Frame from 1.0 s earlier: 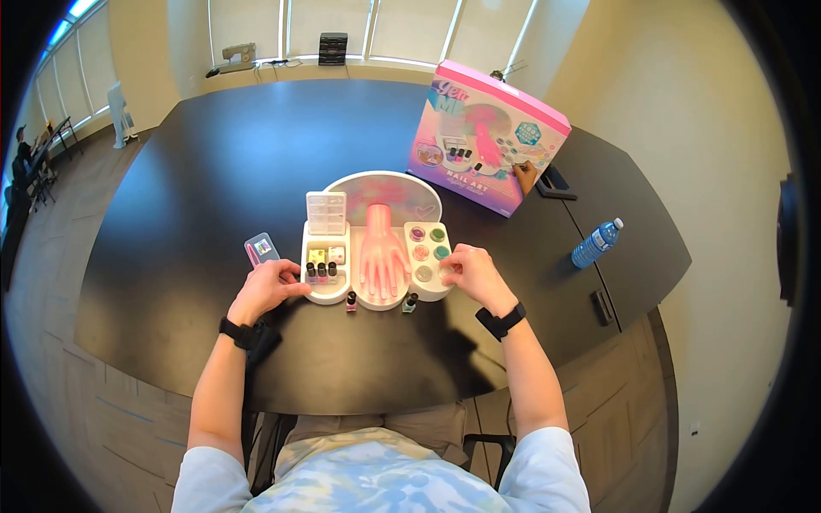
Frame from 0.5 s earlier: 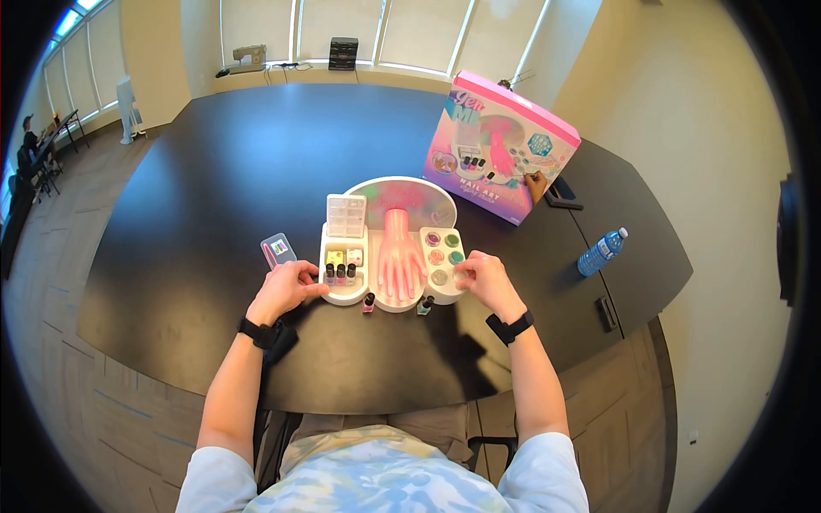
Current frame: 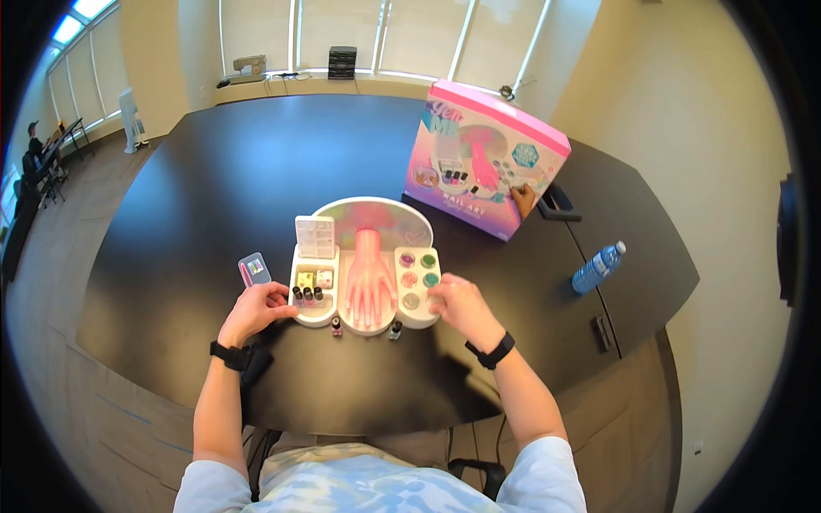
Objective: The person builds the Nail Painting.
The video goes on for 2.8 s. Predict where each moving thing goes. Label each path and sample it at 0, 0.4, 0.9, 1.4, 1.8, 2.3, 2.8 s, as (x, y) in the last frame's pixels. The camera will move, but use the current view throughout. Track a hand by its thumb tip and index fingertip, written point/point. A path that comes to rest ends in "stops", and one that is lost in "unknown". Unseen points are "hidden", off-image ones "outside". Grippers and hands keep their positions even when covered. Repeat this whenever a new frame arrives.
left hand: (294, 307)/(286, 292) (294, 309)/(286, 294) (297, 309)/(287, 292) (298, 309)/(288, 291) (299, 312)/(287, 294) (254, 313)/(245, 318) (242, 346)/(242, 350)
right hand: (435, 306)/(432, 294) (433, 308)/(430, 294) (437, 310)/(434, 295) (439, 308)/(434, 294) (437, 306)/(433, 288) (461, 315)/(467, 306) (538, 326)/(545, 316)

